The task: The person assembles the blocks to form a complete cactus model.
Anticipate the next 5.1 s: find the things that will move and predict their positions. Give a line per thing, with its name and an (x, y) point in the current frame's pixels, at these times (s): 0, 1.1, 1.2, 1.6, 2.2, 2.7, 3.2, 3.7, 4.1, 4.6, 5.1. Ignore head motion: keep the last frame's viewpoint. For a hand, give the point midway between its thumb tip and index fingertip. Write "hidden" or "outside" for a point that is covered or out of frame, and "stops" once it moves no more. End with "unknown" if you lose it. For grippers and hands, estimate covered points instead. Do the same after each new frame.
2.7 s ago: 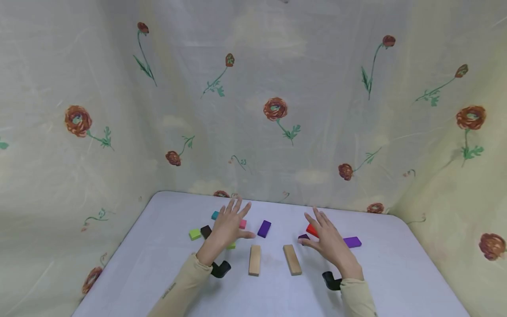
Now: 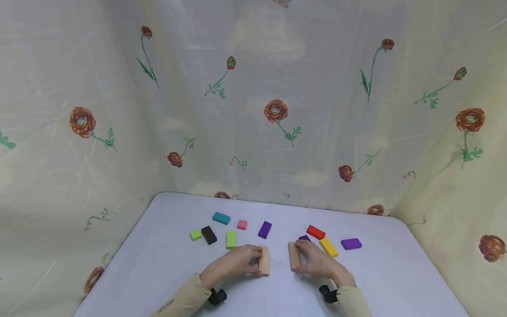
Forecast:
long wooden block: (264, 261) (276, 267) (277, 269) (279, 276) (280, 290) (281, 297) stops
long wooden block: (295, 256) (296, 255) (296, 255) (296, 255) (295, 254) (295, 254) (293, 252) (289, 249) (286, 248) (282, 249) (280, 253)
left hand: (267, 259) (279, 266) (279, 267) (281, 274) (284, 289) (284, 296) stops
right hand: (296, 249) (298, 249) (298, 249) (297, 249) (298, 249) (297, 248) (297, 246) (293, 244) (289, 243) (286, 244) (284, 247)

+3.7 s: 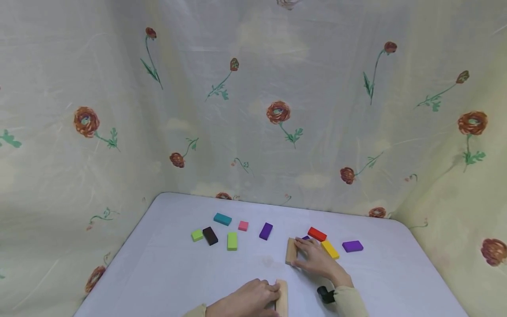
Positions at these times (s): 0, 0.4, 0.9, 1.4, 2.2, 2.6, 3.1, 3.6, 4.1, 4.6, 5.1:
long wooden block: (291, 251) (287, 250) (284, 250) (281, 255) (280, 260) (280, 261) stops
left hand: (285, 299) (285, 298) (286, 299) (286, 298) (286, 298) (286, 298) (286, 299) (286, 298) (286, 300) (286, 295) (286, 287)
right hand: (295, 246) (291, 244) (287, 245) (285, 249) (284, 253) (283, 255) (284, 257) (284, 258) (284, 259) (284, 259) (285, 254)

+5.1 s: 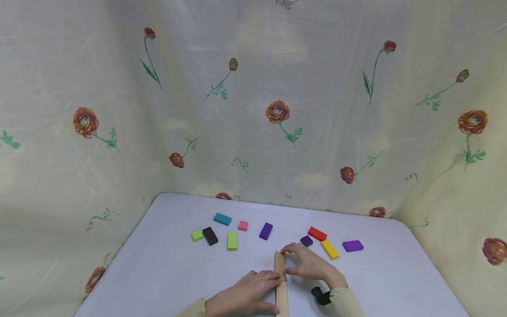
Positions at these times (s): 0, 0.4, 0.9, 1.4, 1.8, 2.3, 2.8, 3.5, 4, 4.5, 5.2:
small dark purple square block: (307, 240) (307, 240) (307, 240) (307, 240) (306, 240) (306, 240) (302, 240) (285, 243) (281, 245) stops
right hand: (285, 254) (294, 237) (311, 228) (313, 232) (310, 234) (310, 236) (305, 235) (289, 236) (286, 238) stops

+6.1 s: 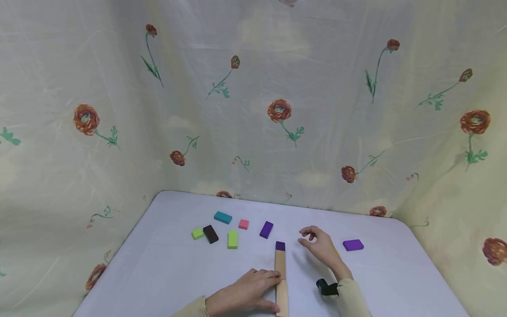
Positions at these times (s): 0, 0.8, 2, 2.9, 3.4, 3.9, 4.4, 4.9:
yellow block: (331, 249) (331, 249) (326, 248) (306, 255) (300, 258) (296, 259) stops
right hand: (302, 231) (331, 234) (328, 245) (308, 250) (302, 252) (298, 254) (296, 254) (298, 249)

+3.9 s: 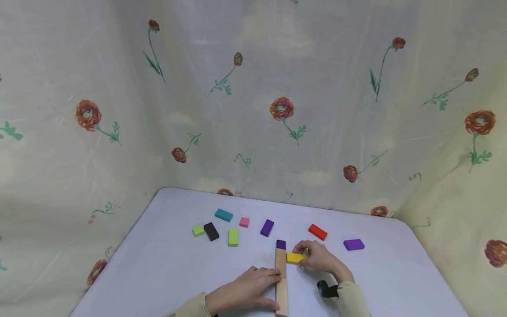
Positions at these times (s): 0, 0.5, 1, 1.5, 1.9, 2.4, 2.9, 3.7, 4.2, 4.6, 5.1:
bright purple rectangular block: (354, 244) (354, 244) (354, 244) (354, 244) (354, 244) (354, 244) (354, 244) (354, 244) (348, 246) (336, 249) (326, 250)
right hand: (298, 253) (297, 253) (298, 248) (320, 230) (343, 225) (356, 230) (357, 235) (353, 239) (347, 239) (337, 242) (327, 243)

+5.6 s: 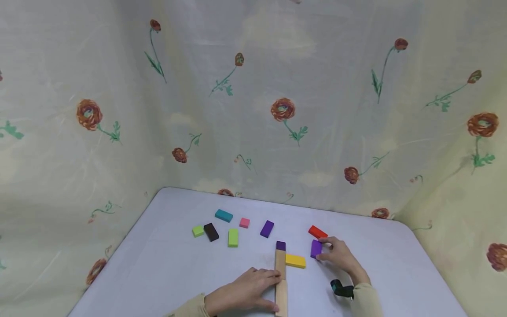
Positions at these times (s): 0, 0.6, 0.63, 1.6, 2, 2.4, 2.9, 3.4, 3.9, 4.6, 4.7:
bright purple rectangular block: (316, 249) (308, 248) stops
right hand: (319, 243) (310, 242) (310, 242) (308, 243) (308, 244) (310, 241) (320, 234) (325, 234) (325, 230) stops

